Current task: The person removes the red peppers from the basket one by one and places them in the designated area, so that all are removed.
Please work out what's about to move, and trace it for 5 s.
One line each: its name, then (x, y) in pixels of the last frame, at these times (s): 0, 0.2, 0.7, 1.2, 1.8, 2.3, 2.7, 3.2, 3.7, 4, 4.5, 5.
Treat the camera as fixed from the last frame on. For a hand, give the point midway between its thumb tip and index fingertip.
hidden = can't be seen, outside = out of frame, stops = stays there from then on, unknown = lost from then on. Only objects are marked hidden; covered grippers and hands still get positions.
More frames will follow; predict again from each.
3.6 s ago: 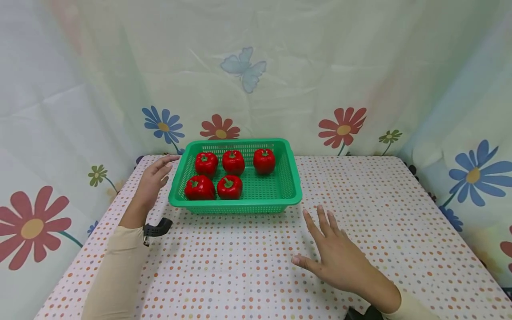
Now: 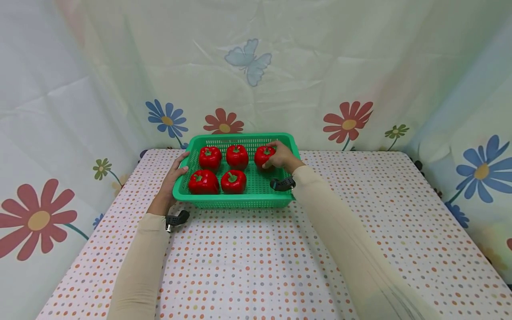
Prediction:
red bell pepper: (265, 157) (264, 159) (264, 154) (267, 149) (299, 137) (316, 153) (315, 158) stops
right hand: (277, 156) (276, 157) (275, 152) (279, 145) (313, 131) (329, 148) (329, 153) (329, 144) (290, 125) (259, 135) (250, 146) (249, 155)

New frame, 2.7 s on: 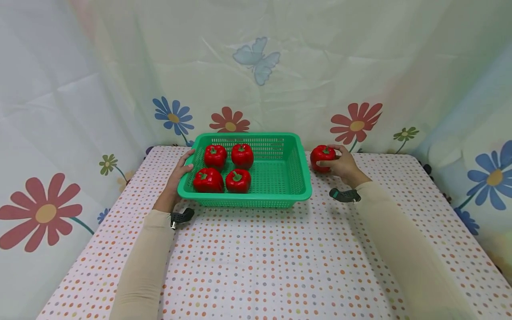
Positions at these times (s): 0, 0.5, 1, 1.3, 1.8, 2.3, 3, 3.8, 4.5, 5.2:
red bell pepper: (242, 156) (242, 156) (242, 156) (242, 156) (242, 156) (243, 157) (240, 158) (237, 158) (241, 153) (260, 142)
right hand: (336, 154) (336, 145) (297, 125) (265, 135) (255, 146) (254, 155) (254, 157) (249, 156) (252, 149) (273, 135)

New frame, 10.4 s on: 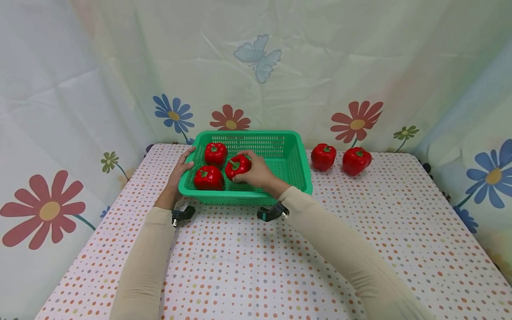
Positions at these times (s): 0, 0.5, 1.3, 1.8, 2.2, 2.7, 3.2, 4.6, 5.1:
red bell pepper: (238, 169) (263, 157) (328, 161) (380, 161) (391, 164) (387, 167) stops
right hand: (247, 167) (273, 154) (341, 157) (394, 152) (407, 156) (404, 162) (403, 143) (220, 167) (215, 178)

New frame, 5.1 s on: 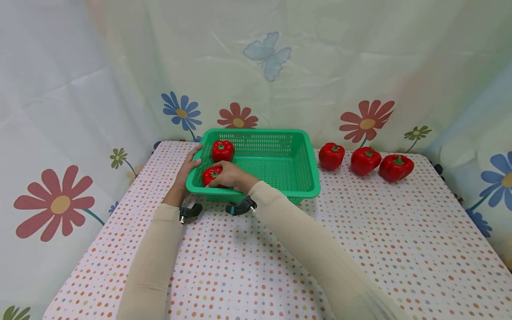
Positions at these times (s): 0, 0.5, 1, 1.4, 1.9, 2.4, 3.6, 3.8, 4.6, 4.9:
red bell pepper: (213, 178) (212, 176) (211, 174) (208, 175) (212, 164) (226, 155) (339, 165) (339, 172) (336, 179) (338, 179)
right hand: (221, 176) (223, 175) (220, 174) (217, 173) (223, 161) (237, 153) (352, 159) (354, 166) (350, 176) (353, 167)

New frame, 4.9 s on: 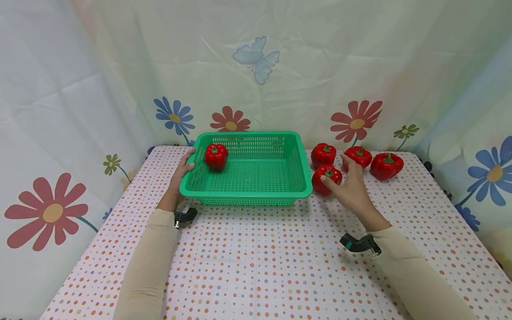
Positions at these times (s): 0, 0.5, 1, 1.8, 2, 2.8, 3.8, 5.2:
red bell pepper: (216, 157) (216, 157) (216, 157) (216, 156) (215, 155) (214, 161) (237, 147) (343, 202)
right hand: (344, 166) (287, 146) (238, 146) (229, 151) (226, 154) (225, 156) (250, 142) (353, 195)

